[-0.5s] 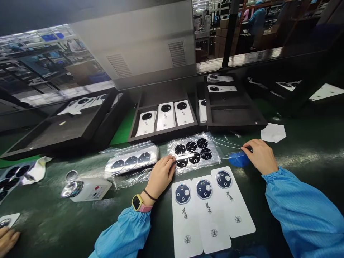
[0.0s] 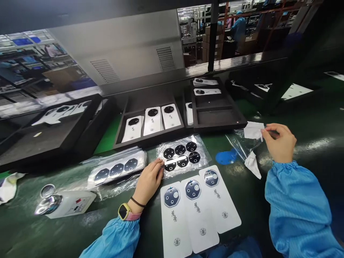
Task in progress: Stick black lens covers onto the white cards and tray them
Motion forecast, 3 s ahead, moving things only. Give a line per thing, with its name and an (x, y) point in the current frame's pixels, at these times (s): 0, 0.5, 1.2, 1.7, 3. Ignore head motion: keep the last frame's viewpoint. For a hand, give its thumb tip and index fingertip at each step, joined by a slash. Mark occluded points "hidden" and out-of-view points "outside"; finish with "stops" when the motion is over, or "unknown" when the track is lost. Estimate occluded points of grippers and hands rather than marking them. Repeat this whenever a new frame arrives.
clear protective film: (245, 144) (238, 140) (228, 139) (201, 143) (140, 218)
blue film disc: hidden (235, 150) (231, 155) (200, 157) (157, 241)
stack of blue film discs: (226, 157) (226, 157) (226, 157) (226, 157) (208, 173)
left hand: (162, 168)/(166, 166) (161, 165)/(163, 159) (229, 146)/(224, 138) (206, 149)/(200, 142) (152, 220)/(149, 193)
right hand: (261, 129)/(263, 132) (264, 128)/(259, 130) (254, 128)/(250, 131) (239, 142)/(237, 140) (208, 170)/(204, 175)

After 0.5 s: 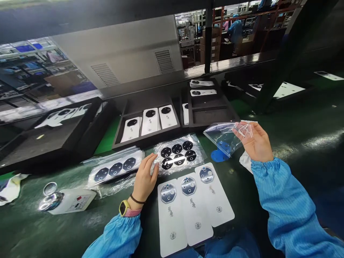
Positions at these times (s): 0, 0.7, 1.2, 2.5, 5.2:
clear protective film: (228, 136) (220, 137) (193, 140) (136, 210) hidden
blue film disc: (225, 146) (224, 151) (193, 153) (151, 231) hidden
stack of blue film discs: (219, 156) (219, 156) (219, 156) (201, 170) hidden
left hand: (157, 163)/(159, 157) (221, 143)/(217, 135) (198, 145)/(193, 139) (147, 212)/(145, 188) outside/(120, 254)
right hand: (250, 125)/(247, 126) (243, 125)/(240, 128) (232, 139)/(230, 138) (201, 166)/(198, 171) (202, 227)/(199, 198)

